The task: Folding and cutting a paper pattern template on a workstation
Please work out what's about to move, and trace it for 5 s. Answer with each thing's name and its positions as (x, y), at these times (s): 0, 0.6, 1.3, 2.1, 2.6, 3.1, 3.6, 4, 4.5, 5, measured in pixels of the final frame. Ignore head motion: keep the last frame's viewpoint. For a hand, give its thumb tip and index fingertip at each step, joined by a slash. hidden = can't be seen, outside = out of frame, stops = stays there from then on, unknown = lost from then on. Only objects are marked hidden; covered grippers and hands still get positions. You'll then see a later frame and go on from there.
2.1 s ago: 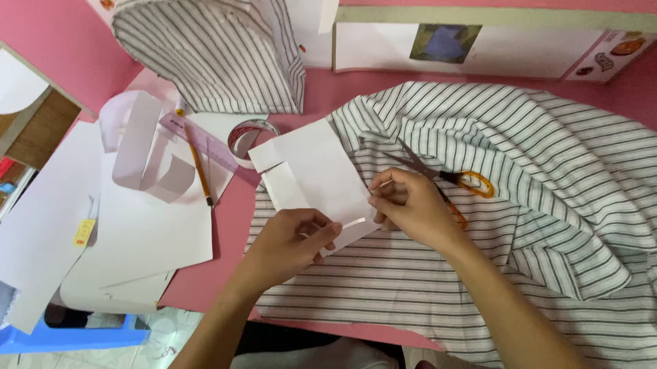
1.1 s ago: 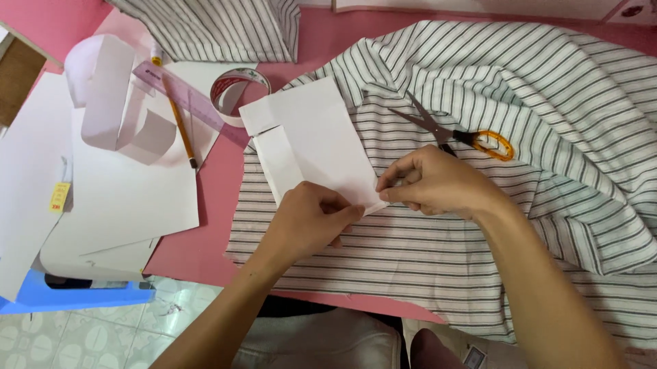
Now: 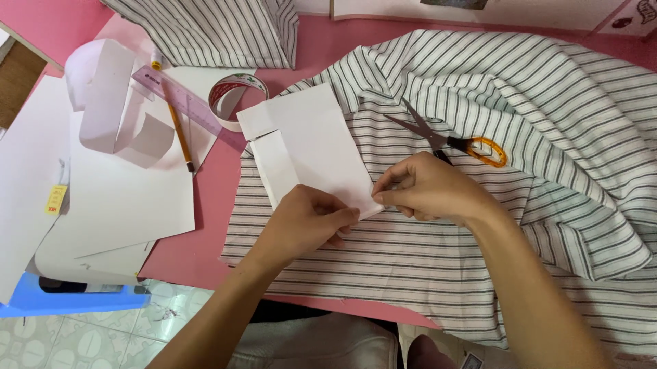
short thin white tape strip: (365, 214) (365, 214) (366, 216) (363, 217) (340, 224) (334, 225) (334, 226) (316, 230) (305, 232) (305, 233)
left hand: (354, 217)/(353, 221) (355, 219)/(350, 224) (351, 219)/(346, 227) (353, 221)/(342, 221) (344, 213)/(324, 233) (310, 230)/(305, 228) (316, 234)/(306, 238) (307, 218)/(304, 222) (298, 222)/(303, 217) (293, 231)/(303, 217)
right hand: (377, 200)/(373, 202) (375, 205)/(373, 200) (374, 207)/(377, 201) (364, 211)/(376, 204) (362, 214)/(381, 207) (365, 214)/(380, 204) (366, 214)/(378, 203) (340, 225)/(342, 218) (317, 229)/(347, 219) (369, 196)/(375, 183)

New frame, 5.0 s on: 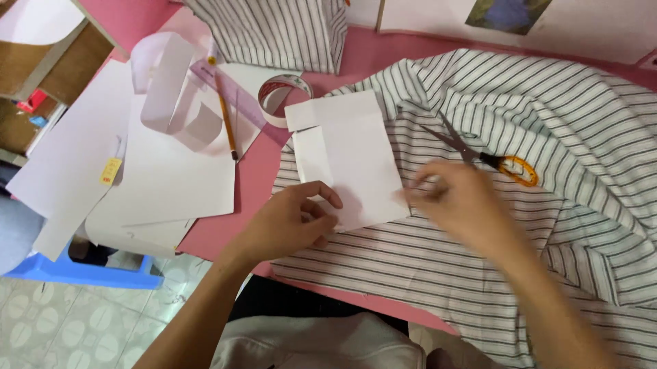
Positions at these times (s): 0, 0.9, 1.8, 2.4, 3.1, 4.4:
white paper template: (347, 162) (345, 163) (344, 162) (353, 172) (352, 173) (365, 204)
orange-handled scissors: (473, 156) (495, 173) (397, 279) (431, 276) (473, 201) (500, 176)
short thin white tape strip: (340, 228) (344, 232) (338, 226) (322, 210) (326, 207) (253, 137)
left hand: (330, 224)/(338, 213) (335, 227)/(350, 222) (336, 216)/(347, 214) (335, 221)/(339, 204) (326, 233)/(346, 185) (217, 160)/(237, 128)
right hand: (404, 200)/(410, 188) (499, 209)/(528, 188) (426, 308)/(420, 274) (452, 310)/(447, 265) (426, 225)/(428, 202) (432, 197)/(408, 185)

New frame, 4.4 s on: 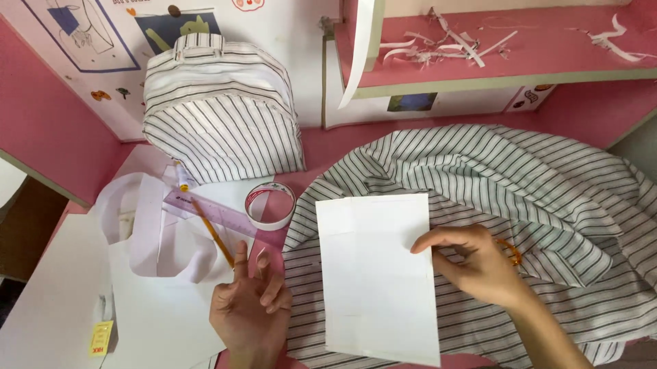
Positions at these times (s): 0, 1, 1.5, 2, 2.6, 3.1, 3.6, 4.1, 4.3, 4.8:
short thin white tape strip: (262, 252) (281, 261) (359, 260) (378, 267) (389, 244) (374, 267) (374, 261) (376, 260) (375, 259) hidden
left hand: (236, 286)/(244, 248) (263, 281)/(263, 251) (347, 260)/(355, 247) (362, 279)/(375, 250) (325, 256)/(325, 244) (351, 281)/(339, 236) (350, 281)/(340, 238) (352, 281)/(342, 237) (353, 279)/(343, 237) (356, 285)/(342, 244)
right hand: (430, 255)/(412, 252) (412, 247)/(432, 270) (389, 269)/(445, 277) (379, 252)/(385, 261) (402, 240)/(398, 246) (367, 261)/(377, 261) (370, 287)/(378, 260) (369, 290)/(382, 248) (372, 259)/(382, 245) (398, 231)/(397, 229)

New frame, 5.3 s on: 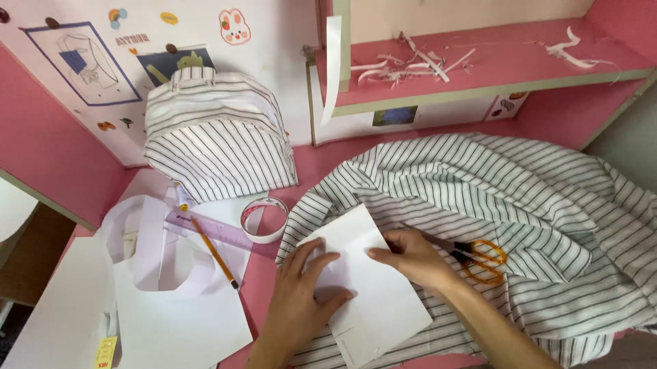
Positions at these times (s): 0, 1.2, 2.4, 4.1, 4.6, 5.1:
white paper template: (365, 285) (406, 237) (398, 284) (441, 212) (413, 223) (404, 236)
left hand: (353, 294)/(337, 255) (357, 294)/(367, 270) (310, 300)/(300, 308) unknown
right hand: (366, 251)/(366, 257) (410, 229)/(401, 221) (406, 233)/(393, 228) (441, 214)/(427, 210) (420, 217)/(412, 210) (412, 222)/(403, 218)

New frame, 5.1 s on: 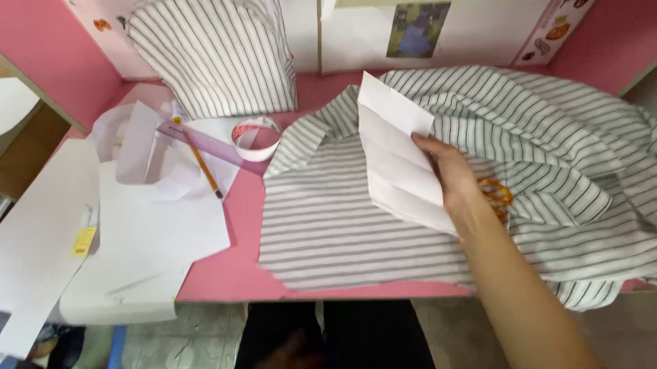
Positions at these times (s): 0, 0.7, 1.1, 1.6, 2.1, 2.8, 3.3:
white paper template: (402, 159) (399, 165) (400, 164) (384, 180) (379, 192) (373, 204) (349, 162)
left hand: (307, 346)/(312, 333) (322, 332)/(325, 323) (326, 361)/(326, 362) (404, 232)/(387, 231) outside (329, 164)/(331, 159) (299, 131)/(300, 139)
right hand: (412, 138)/(404, 139) (413, 142)/(411, 137) (413, 142)/(410, 138) (403, 147)/(395, 143) (400, 143)/(393, 135) (382, 148)/(380, 147) (370, 155)/(363, 158)

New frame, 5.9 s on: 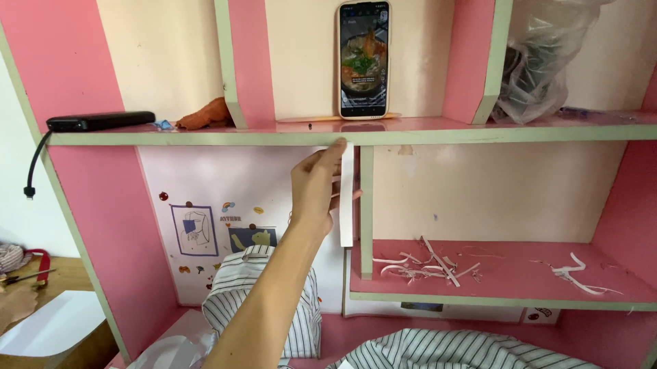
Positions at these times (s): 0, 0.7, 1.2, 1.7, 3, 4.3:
long white tape strip: (347, 195) (349, 179) (349, 220) (349, 220) (349, 220) hidden
left hand: (344, 145)/(347, 159) (355, 147)/(341, 179) (304, 358)/(305, 336) outside outside/(308, 354) outside

